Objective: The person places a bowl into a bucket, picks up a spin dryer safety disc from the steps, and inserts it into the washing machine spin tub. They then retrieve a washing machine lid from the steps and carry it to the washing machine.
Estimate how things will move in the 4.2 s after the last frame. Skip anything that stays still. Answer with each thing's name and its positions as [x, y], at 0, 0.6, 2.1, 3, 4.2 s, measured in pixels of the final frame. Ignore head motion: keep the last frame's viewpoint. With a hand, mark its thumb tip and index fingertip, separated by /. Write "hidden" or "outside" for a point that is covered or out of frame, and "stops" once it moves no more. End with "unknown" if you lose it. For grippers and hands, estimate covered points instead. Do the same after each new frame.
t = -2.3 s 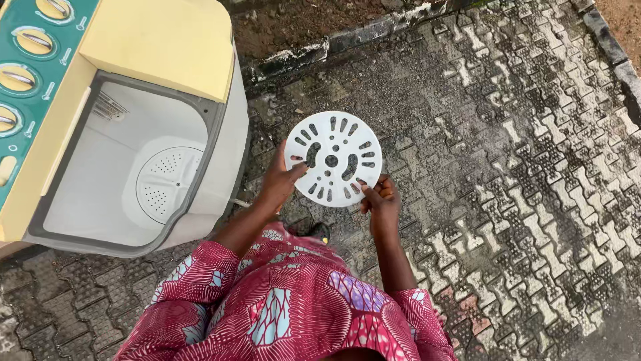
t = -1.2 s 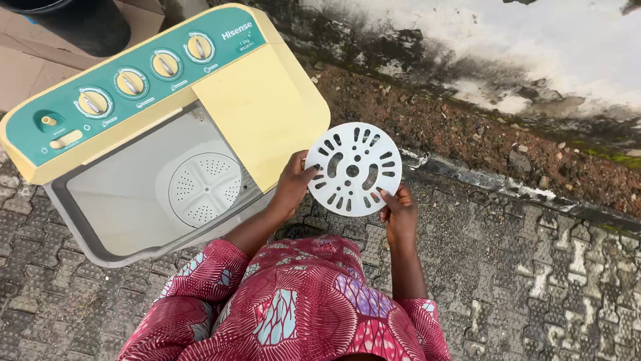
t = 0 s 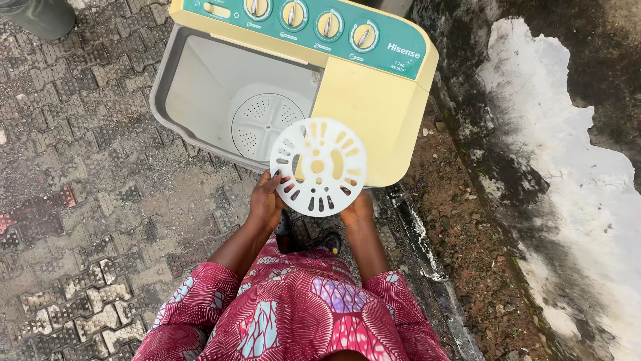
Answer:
white slotted plastic disc: [317, 166] [309, 156] [298, 162] [314, 140] [332, 129]
translucent inner spin tub lid: hidden hidden [355, 118] [364, 124] [374, 80]
left hand: [278, 174]/[281, 169] [275, 164]/[280, 160] [271, 160]/[281, 162] [283, 152]/[292, 153] [298, 141]/[309, 141]
right hand: [353, 183]/[350, 174] [353, 185]/[347, 184] [358, 156]/[355, 148] [357, 164]/[352, 151] [392, 85]/[409, 94]

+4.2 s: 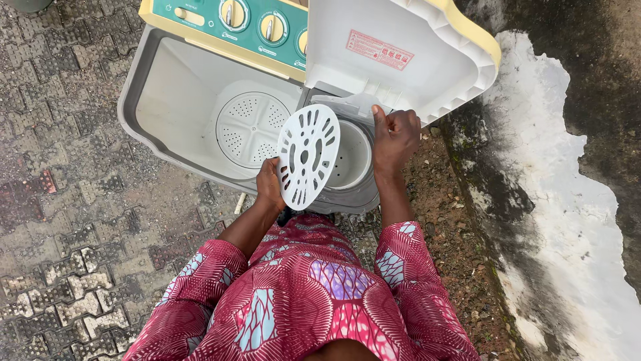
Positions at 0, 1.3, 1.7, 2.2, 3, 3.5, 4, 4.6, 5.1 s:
white slotted plastic disc: [306, 157] [337, 141] [335, 142] [334, 142] [336, 155] [336, 155] [336, 155] hidden hidden
translucent inner spin tub lid: [356, 105] [361, 95] [361, 95] [361, 95] [361, 95] [361, 95] [357, 102] [346, 141] [343, 147]
left hand: [275, 159]/[287, 160] [313, 154]/[303, 141] [319, 151]/[311, 139] [322, 153]/[313, 139] [322, 152]/[314, 140] [337, 149]/[332, 135] [320, 140]/[318, 128] [314, 157]/[300, 136] [317, 167]/[305, 148]
right hand: [373, 114]/[390, 125] [355, 152]/[360, 146] [357, 157]/[359, 152] [353, 154]/[351, 149] [351, 148]/[358, 139] [377, 120]/[414, 97] [381, 133]/[404, 111] [370, 168]/[374, 173] [359, 173]/[360, 173]

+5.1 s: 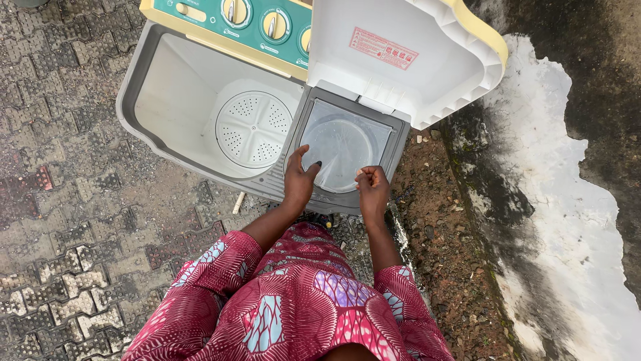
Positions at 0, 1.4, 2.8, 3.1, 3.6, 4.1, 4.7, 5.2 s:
yellow hinged spin tub lid: [403, 54] [392, 42] [341, 152] [339, 152] [336, 150] [339, 150] [346, 142] [349, 131]
left hand: [317, 166]/[306, 147] [365, 139]/[358, 118] [330, 181]/[329, 176] [343, 215]/[345, 206] [288, 151]/[300, 146] [272, 153]/[280, 146] [304, 179]/[283, 147] [221, 196]/[210, 171]
right hand: [360, 174]/[361, 174] [424, 126]/[465, 113] [409, 181]/[416, 179] [392, 185]/[404, 181] [398, 184]/[409, 179] [391, 184]/[404, 178] [355, 184]/[384, 162] [241, 186]/[245, 161]

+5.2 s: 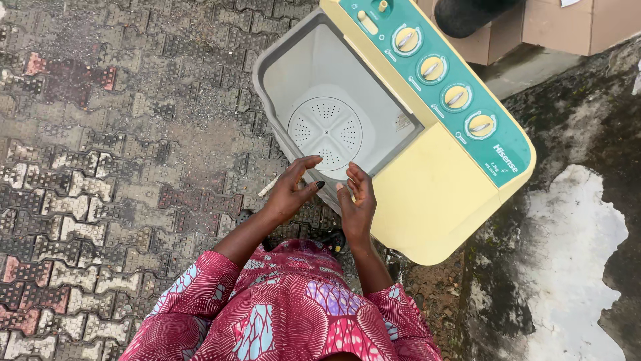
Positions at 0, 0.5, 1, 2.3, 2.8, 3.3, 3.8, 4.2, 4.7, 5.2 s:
left hand: [318, 184]/[318, 158] [187, 148]/[183, 120] [128, 64]/[117, 37] outside outside outside outside outside outside outside
right hand: [339, 183]/[352, 164] [199, 135]/[202, 114] [132, 50]/[133, 36] outside outside outside outside outside outside outside

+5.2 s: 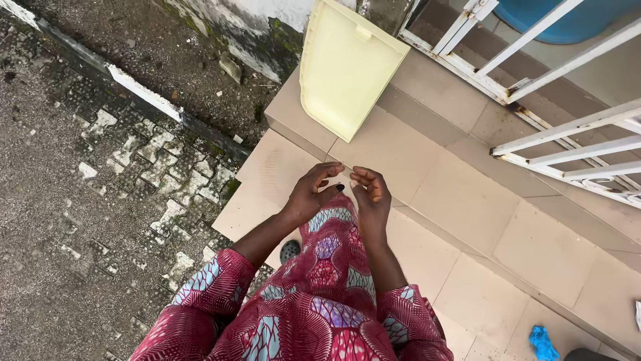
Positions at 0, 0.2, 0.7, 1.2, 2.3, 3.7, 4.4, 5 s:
yellow detached wash tub lid: [347, 68] [347, 68] [347, 68] [347, 68] [379, 180] outside outside outside
left hand: [336, 190]/[342, 168] [345, 157]/[349, 137] [360, 82]/[355, 66] [359, 66]/[355, 47] [376, 174]/[380, 160] outside outside outside
right hand: [354, 183]/[358, 171] [362, 144]/[363, 137] [367, 66]/[366, 66] [363, 56]/[358, 62] [385, 183]/[392, 178] outside outside outside

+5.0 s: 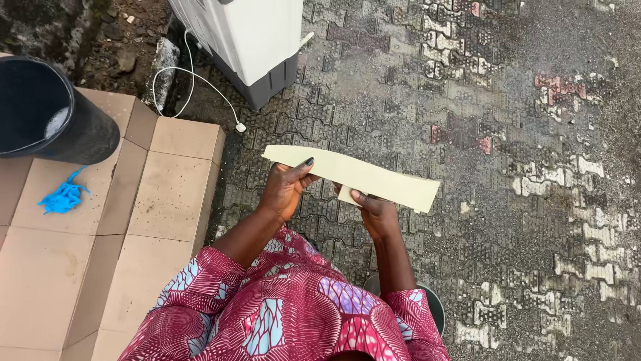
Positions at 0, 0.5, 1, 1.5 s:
yellow detached wash tub lid: [353, 178] [349, 37] outside outside
left hand: [308, 161]/[312, 159] [327, 36]/[328, 33] outside outside
right hand: [354, 192]/[357, 175] [381, 89]/[368, 90] [397, 18]/[385, 25] outside

